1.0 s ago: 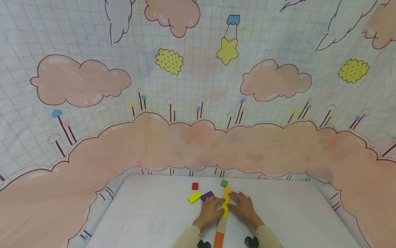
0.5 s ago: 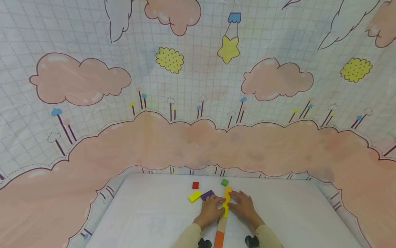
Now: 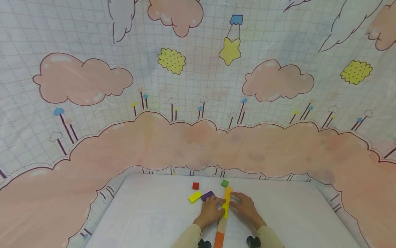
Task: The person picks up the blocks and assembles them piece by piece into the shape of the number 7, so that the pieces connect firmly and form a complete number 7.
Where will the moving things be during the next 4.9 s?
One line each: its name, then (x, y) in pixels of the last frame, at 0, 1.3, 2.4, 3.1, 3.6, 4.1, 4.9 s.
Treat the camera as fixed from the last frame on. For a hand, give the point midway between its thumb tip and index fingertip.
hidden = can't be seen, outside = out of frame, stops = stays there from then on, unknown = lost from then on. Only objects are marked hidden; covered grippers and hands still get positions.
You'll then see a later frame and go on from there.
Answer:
right hand: (227, 197) (226, 184) stops

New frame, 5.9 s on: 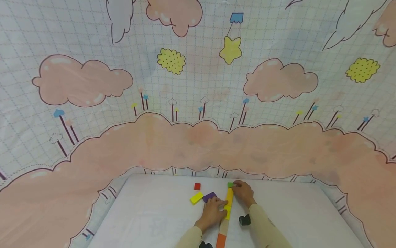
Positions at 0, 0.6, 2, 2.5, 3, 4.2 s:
left hand: (224, 207) (224, 207) (224, 207) (223, 204) (215, 198) (203, 199)

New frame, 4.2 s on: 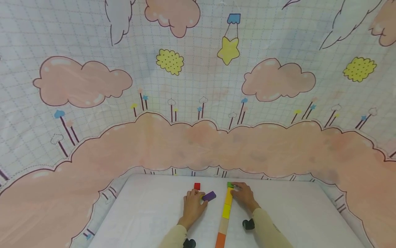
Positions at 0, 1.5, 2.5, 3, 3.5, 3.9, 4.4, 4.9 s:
purple rectangular block: (209, 196) (212, 193) (216, 188) (218, 187) stops
left hand: (202, 198) (206, 194) (208, 188) (210, 186) (213, 188) (214, 191) stops

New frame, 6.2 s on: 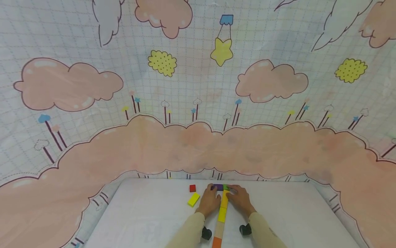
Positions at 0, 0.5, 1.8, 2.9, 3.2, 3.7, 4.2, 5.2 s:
left hand: (214, 191) (215, 191) (200, 184) (187, 194) (187, 196) (187, 201) stops

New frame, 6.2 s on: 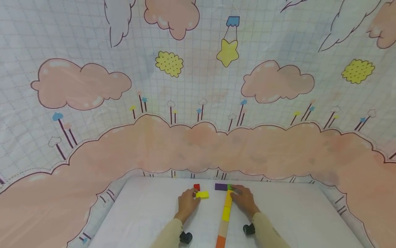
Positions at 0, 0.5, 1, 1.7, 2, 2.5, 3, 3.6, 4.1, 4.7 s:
yellow rectangular block: (202, 195) (203, 193) (204, 192) (205, 189) (205, 188) (207, 186) stops
red cube block: (197, 187) (197, 187) (197, 187) (197, 187) (197, 187) (197, 187) (197, 187) (197, 187) (197, 187) (201, 178)
left hand: (195, 195) (196, 193) (197, 191) (197, 188) (198, 186) (199, 185) (200, 185) (201, 184) (201, 185) (197, 185)

